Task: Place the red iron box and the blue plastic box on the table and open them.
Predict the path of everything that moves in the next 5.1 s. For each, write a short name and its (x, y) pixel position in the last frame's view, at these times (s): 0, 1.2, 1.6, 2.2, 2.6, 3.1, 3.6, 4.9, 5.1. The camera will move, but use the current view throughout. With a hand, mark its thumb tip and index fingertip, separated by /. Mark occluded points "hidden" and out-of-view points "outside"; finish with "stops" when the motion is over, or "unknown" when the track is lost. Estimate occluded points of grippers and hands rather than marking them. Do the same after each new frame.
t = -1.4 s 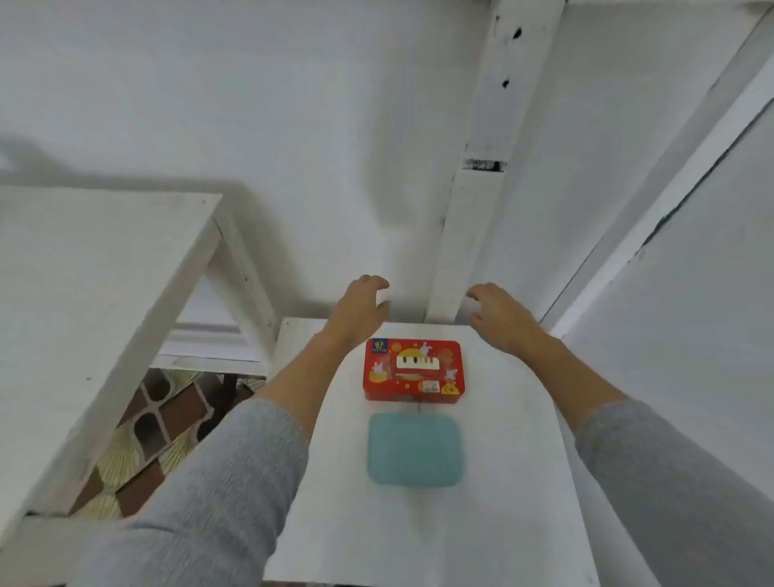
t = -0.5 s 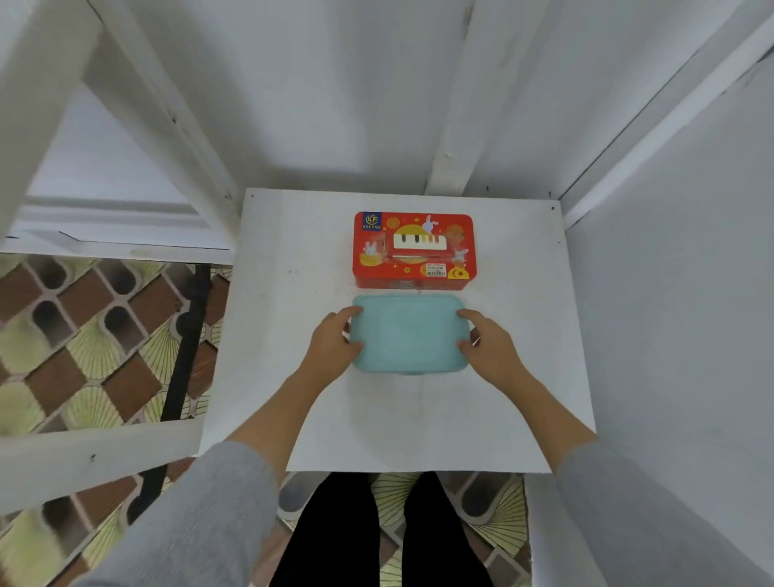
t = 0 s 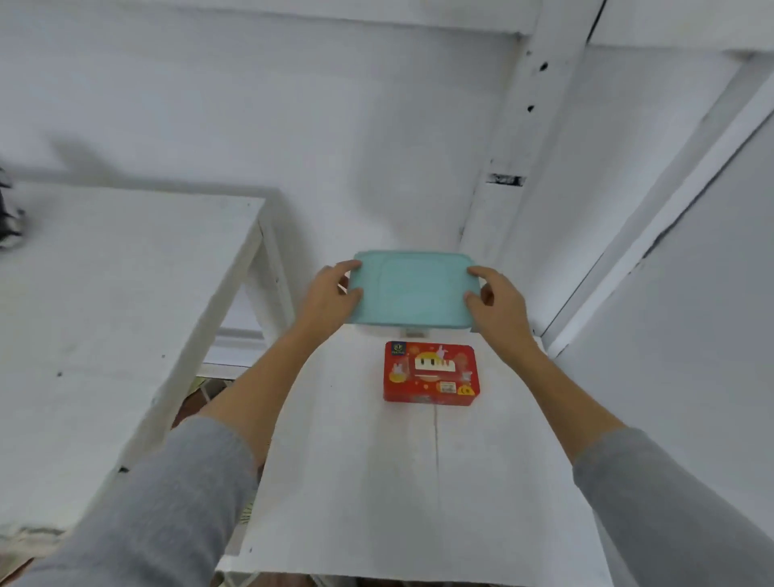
teal plastic box lid: (412, 288) (85, 288) (74, 285) (94, 295) (57, 299) (36, 284) (26, 259) (103, 256) (113, 321)
clear plastic box: (412, 329) outside outside outside outside outside outside (31, 297) (39, 283)
left hand: (356, 287)/(358, 261) (13, 283)/(28, 259) (15, 288)/(15, 265) (4, 362)/(1, 336) (45, 370)/(53, 288) (53, 363)/(56, 290) (50, 367)/(41, 283) (42, 319)/(37, 296) (43, 297)/(39, 291)
right hand: (469, 289)/(469, 267) (122, 290)/(145, 267) (78, 322)/(94, 301) (124, 280)/(129, 269) outside/(57, 298) outside/(40, 287) (23, 271)/outside (131, 228)/(114, 191) (115, 278)/(101, 248)

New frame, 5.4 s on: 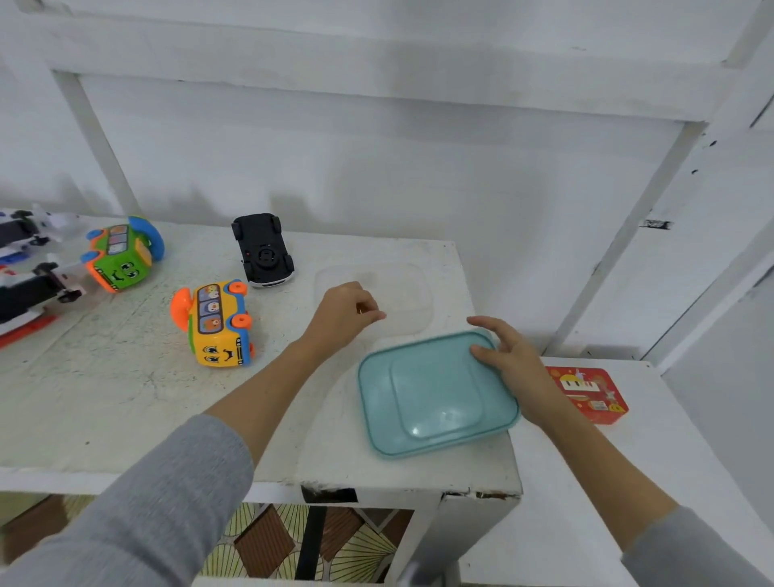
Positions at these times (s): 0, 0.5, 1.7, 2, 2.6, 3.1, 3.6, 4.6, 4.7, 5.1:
teal plastic box lid: (438, 393) (384, 389) (384, 389) (384, 389) (384, 389) (384, 389) hidden hidden hidden hidden
clear plastic box: (375, 298) (376, 303) (384, 305) (385, 304) (368, 317) (368, 317) hidden hidden hidden hidden
left hand: (381, 310)/(376, 314) (346, 347)/(341, 305) (335, 348)/(335, 323) (335, 348)/(338, 319) (504, 312)/(505, 286) (603, 360)/(587, 337) (559, 416)/(528, 388) (561, 407)/(519, 393) (553, 416)/(518, 391) (557, 396)/(537, 366)
right hand: (470, 347)/(464, 323) (425, 336)/(433, 285) (442, 364)/(438, 335) (433, 350)/(432, 323) (548, 317)/(549, 287) (671, 362)/(664, 345) (602, 414)/(592, 382) (584, 415)/(552, 370) (584, 413)/(553, 369) (588, 403)/(556, 363)

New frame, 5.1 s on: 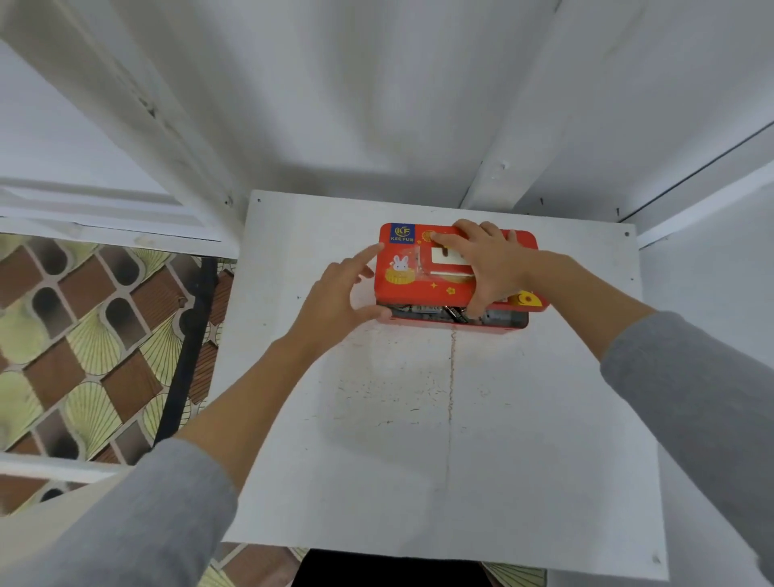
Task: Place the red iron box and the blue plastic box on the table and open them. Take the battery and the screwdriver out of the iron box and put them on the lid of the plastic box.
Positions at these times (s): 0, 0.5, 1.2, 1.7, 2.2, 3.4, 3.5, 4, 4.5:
red tin lid: (460, 266) (458, 260) (439, 400) (432, 403) stops
bunch of green, gold and white batteries: hidden hidden (439, 269) (439, 269) (439, 269) (432, 263) (423, 264) (424, 237) hidden
bunch of white and black batteries: hidden hidden (462, 306) (462, 306) (462, 306) (464, 270) (458, 270) (449, 276) (462, 271)
left hand: (391, 303)/(377, 242) (355, 242)/(364, 248) (366, 388)/(372, 374) (350, 362)/(354, 343) (415, 279)/(426, 267) (422, 270)/(430, 259) (418, 269)/(428, 260) (414, 223)/(420, 223) (411, 238)/(426, 241)
right hand: (455, 312)/(432, 232) (514, 271)/(516, 261) (517, 401)/(514, 389) (531, 377)/(529, 362) (464, 294)/(459, 296) (468, 270)/(466, 262) (454, 269)/(450, 261) (446, 268)/(444, 266) (458, 267)/(457, 265)

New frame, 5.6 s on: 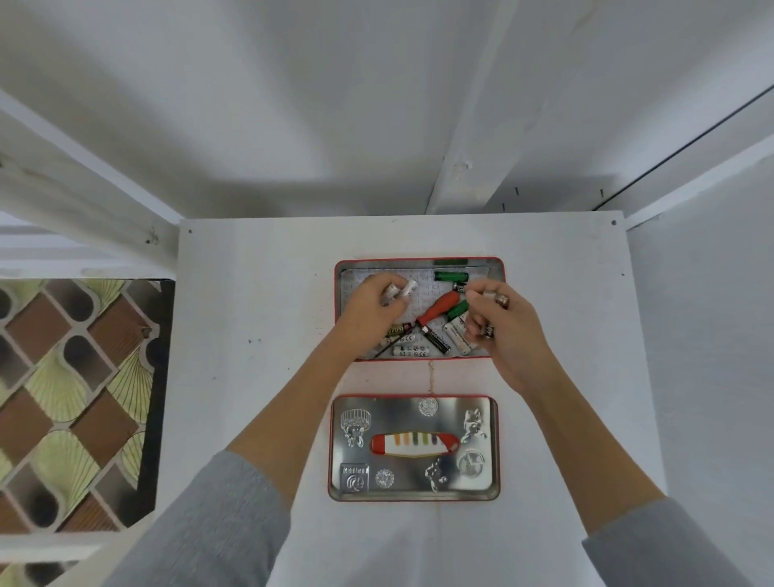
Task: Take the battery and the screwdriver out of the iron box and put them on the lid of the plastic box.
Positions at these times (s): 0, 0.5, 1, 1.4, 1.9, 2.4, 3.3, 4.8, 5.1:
bunch of green, gold and white batteries: (399, 290) (303, 312) (390, 298) (400, 322) (373, 279) (440, 327) (335, 292) (386, 296) (334, 301)
bunch of white and black batteries: (490, 312) (379, 317) (476, 306) (475, 327) (437, 326) (544, 313) (429, 316) (503, 326) (432, 320)
left hand: (407, 292)/(410, 286) (305, 282)/(317, 300) (404, 313)/(407, 305) (401, 329)/(397, 318) (389, 276)/(397, 270) (445, 337)/(458, 327) (347, 286)/(367, 257) (405, 296)/(415, 280) (360, 284)/(361, 276)
right hand: (465, 297)/(462, 291) (371, 318)/(374, 308) (467, 282)/(455, 279) (457, 303)/(458, 302) (428, 330)/(429, 316) (531, 292)/(516, 265) (408, 326)/(409, 322) (483, 313)/(482, 299) (417, 339)/(412, 334)

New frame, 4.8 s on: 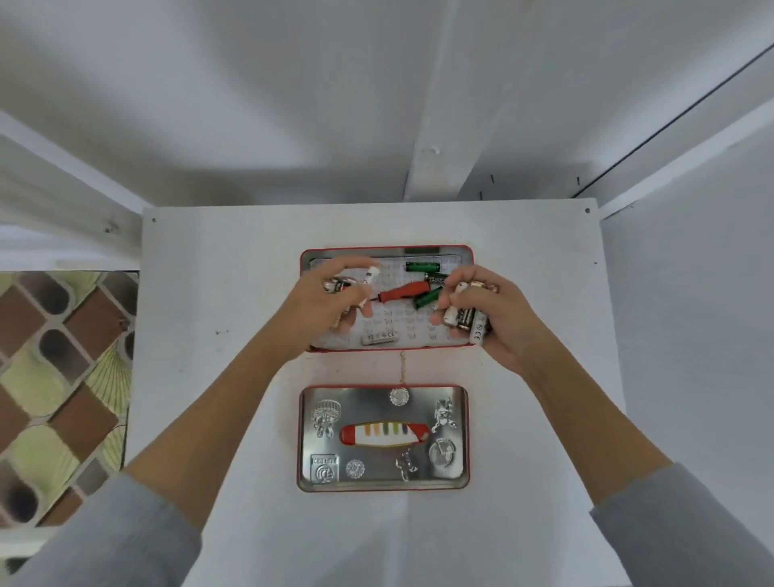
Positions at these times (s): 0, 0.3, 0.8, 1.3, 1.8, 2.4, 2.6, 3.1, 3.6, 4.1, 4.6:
bunch of green, gold and white batteries: (351, 286) (298, 290) (341, 291) (421, 298) (419, 308) (251, 271) (241, 282) (233, 233) hidden hidden hidden
bunch of white and black batteries: (467, 315) (401, 309) (431, 295) (534, 307) (507, 318) (349, 314) (347, 315) (404, 269) hidden hidden hidden
left hand: (370, 285)/(380, 269) (321, 273)/(323, 264) (373, 293)/(361, 279) (428, 297)/(431, 284) (415, 311)/(416, 295) (257, 257)/(262, 234) (245, 268)/(248, 244) (237, 204)/(242, 171) unknown
right hand: (448, 303)/(446, 287) (386, 330)/(381, 324) (409, 308)/(411, 304) (513, 284)/(505, 257) (488, 276)/(492, 284) (342, 327)/(340, 318) (337, 328)/(338, 316) (346, 235)/(365, 245) unknown

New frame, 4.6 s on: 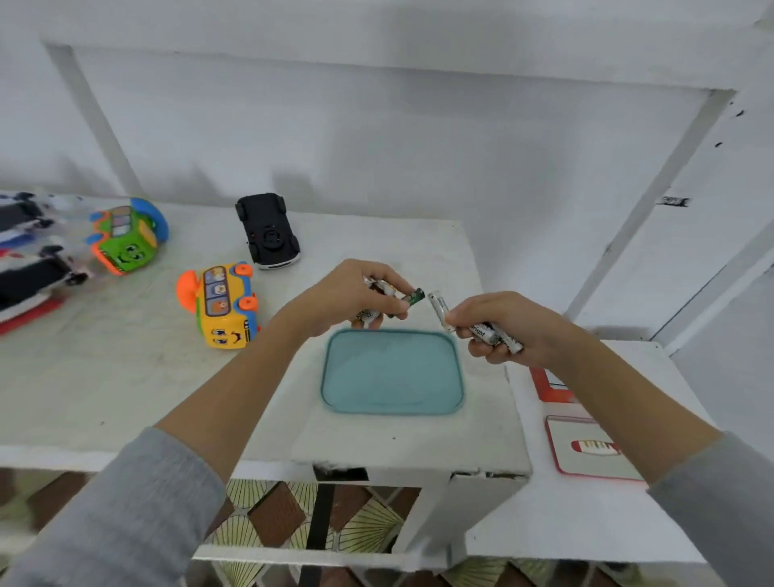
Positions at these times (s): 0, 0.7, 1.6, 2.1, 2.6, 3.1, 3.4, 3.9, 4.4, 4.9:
bunch of green, gold and white batteries: (387, 298) (369, 350) (360, 367) (369, 358) (370, 359) (365, 370) (367, 362) stops
bunch of white and black batteries: (481, 332) (446, 360) (420, 352) (441, 342) (430, 350) stops
left hand: (404, 307)/(408, 297) (381, 347)/(362, 341) (388, 316)/(370, 321) (387, 337)/(383, 326) (409, 323)/(411, 311) (407, 371)/(405, 358) (400, 358)/(392, 337) (405, 348)/(419, 320) (421, 320)/(426, 318) (542, 300)/(545, 306)
right hand: (447, 325)/(450, 328) (410, 342)/(423, 348) (417, 303)/(431, 330) (421, 335)/(425, 335) (430, 334)/(434, 332) (423, 342)/(441, 343) (427, 365)/(425, 352) (442, 329)/(442, 321) (458, 328)/(454, 329) (558, 312)/(553, 314)

